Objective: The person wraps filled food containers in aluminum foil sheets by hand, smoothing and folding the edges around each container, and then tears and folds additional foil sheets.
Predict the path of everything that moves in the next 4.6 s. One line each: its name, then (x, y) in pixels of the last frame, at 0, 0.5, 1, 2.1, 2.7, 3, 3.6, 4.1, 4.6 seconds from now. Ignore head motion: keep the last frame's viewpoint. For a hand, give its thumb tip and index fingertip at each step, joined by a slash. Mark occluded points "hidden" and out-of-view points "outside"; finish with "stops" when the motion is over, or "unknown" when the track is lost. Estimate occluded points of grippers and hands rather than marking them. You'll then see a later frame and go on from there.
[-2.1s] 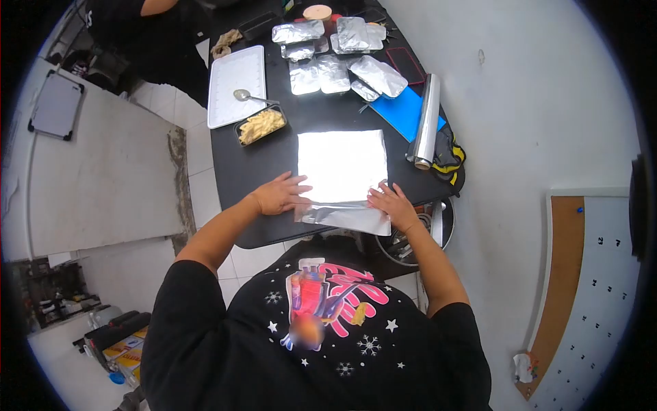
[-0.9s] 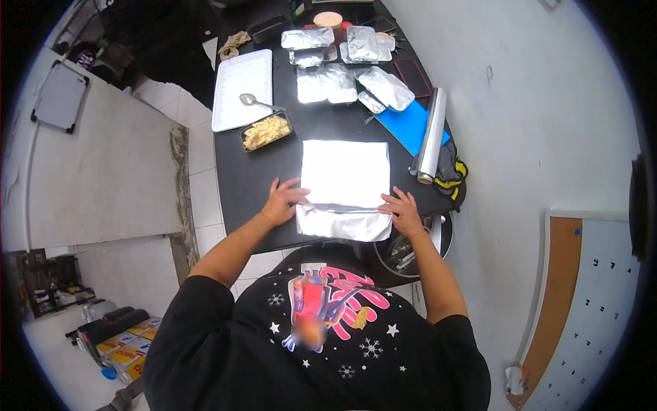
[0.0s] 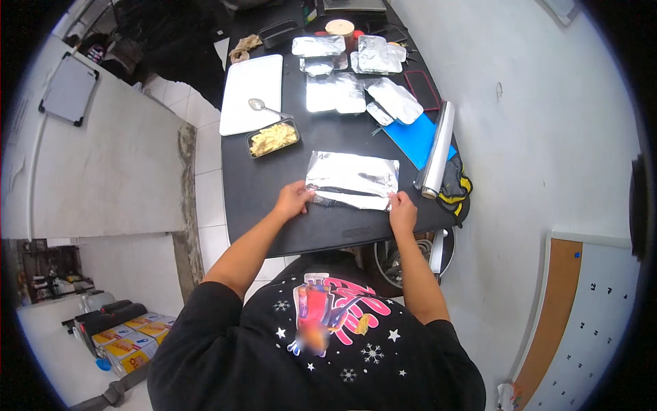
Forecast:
left hand: (314, 194)/(310, 195) (312, 193)/(305, 197) (313, 195)/(306, 198) (335, 172)/(339, 163) (343, 166)/(342, 159) (345, 169)/(343, 161) (348, 171)/(346, 165) (343, 169)/(341, 168) (343, 165)/(342, 165)
right hand: (392, 193)/(395, 199) (391, 194)/(395, 202) (342, 198)/(344, 180) (343, 194)/(342, 175) (343, 190)/(342, 173) (351, 189)/(350, 173) (383, 177)/(389, 168) (392, 170)/(396, 169) (332, 239)/(340, 212)

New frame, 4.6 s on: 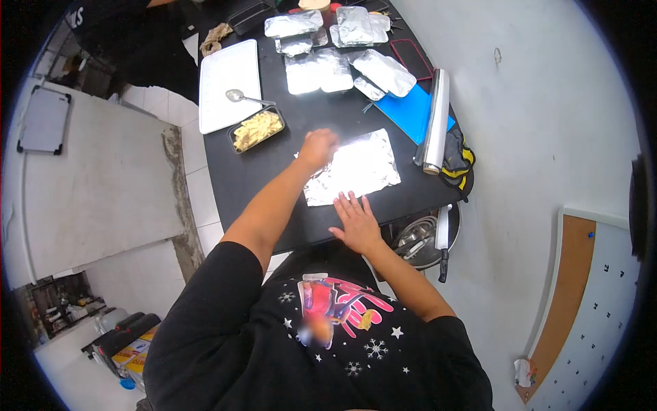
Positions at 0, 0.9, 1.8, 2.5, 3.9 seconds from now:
left hand: (336, 148)/(335, 148) (309, 240)/(307, 213) (328, 238)/(326, 206) (326, 235)/(327, 206) unknown
right hand: (333, 229)/(338, 200) (343, 223)/(337, 204) (363, 220)/(352, 202) (398, 182)/(399, 186) (349, 217)/(346, 194)

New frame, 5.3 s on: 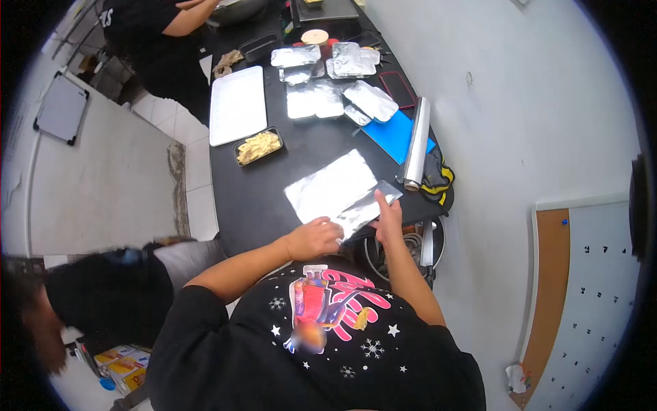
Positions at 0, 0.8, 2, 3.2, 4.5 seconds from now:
smooth aluminum foil sheet: (334, 189) (347, 197) (331, 182) (329, 181) (332, 188)
crinkled aluminum foil sheet: (364, 211) (375, 237) (362, 226) stops
left hand: (329, 252)/(334, 246) (329, 193)/(325, 160) (372, 185)/(363, 182) (377, 186)/(365, 178) (361, 192)/(367, 175)
right hand: (378, 195)/(378, 194) (406, 230)/(405, 220) (398, 224)/(394, 225) (390, 233)/(381, 238) (393, 229)/(380, 234)

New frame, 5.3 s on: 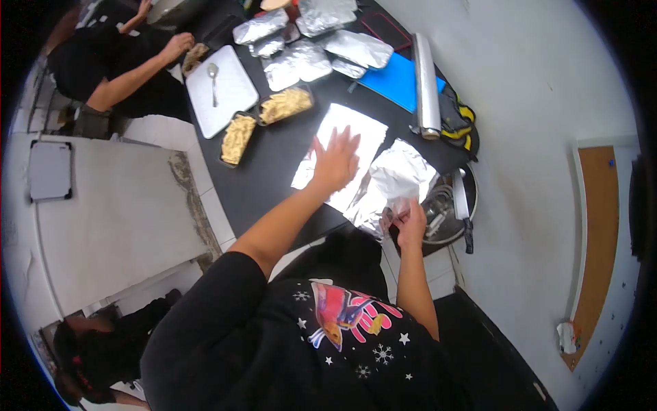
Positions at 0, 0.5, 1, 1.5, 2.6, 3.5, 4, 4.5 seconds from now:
crinkled aluminum foil sheet: (391, 188) (391, 185) (392, 184) (391, 183) (392, 187) (396, 191) (348, 163) (283, 129)
left hand: (357, 157)/(357, 135) (353, 171)/(353, 147) (355, 174)/(355, 148) (355, 173)/(353, 150) (353, 169)/(353, 147) (353, 166)/(351, 143) unknown
right hand: (415, 200)/(408, 203) (415, 199)/(410, 199) (416, 193)/(408, 195) (406, 200)/(398, 204) (404, 208)/(397, 216) (385, 218)/(390, 210) unknown

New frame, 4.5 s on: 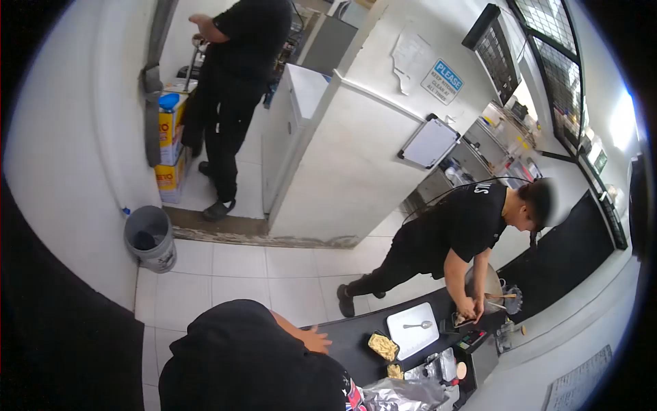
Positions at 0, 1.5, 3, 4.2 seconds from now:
crinkled aluminum foil sheet: (400, 395) (369, 336) (152, 226) (366, 328)
left hand: (314, 359)/(328, 353) (364, 330)/(368, 321) (135, 221)/(132, 224) (354, 330)/(353, 327)
right hand: outside/(391, 410) outside (311, 325)/(315, 320) (339, 394)/(342, 388)

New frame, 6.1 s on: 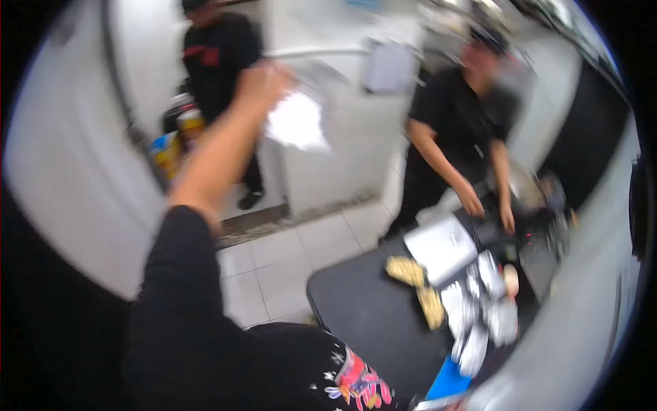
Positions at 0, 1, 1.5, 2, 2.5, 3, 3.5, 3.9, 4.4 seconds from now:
smooth aluminum foil sheet: hidden hidden (484, 381) (479, 388) (474, 396) stops
crinkled aluminum foil sheet: (300, 108) (291, 117) (283, 126) (264, 168) (304, 186) (394, 316) (412, 329) (437, 329) (390, 294)

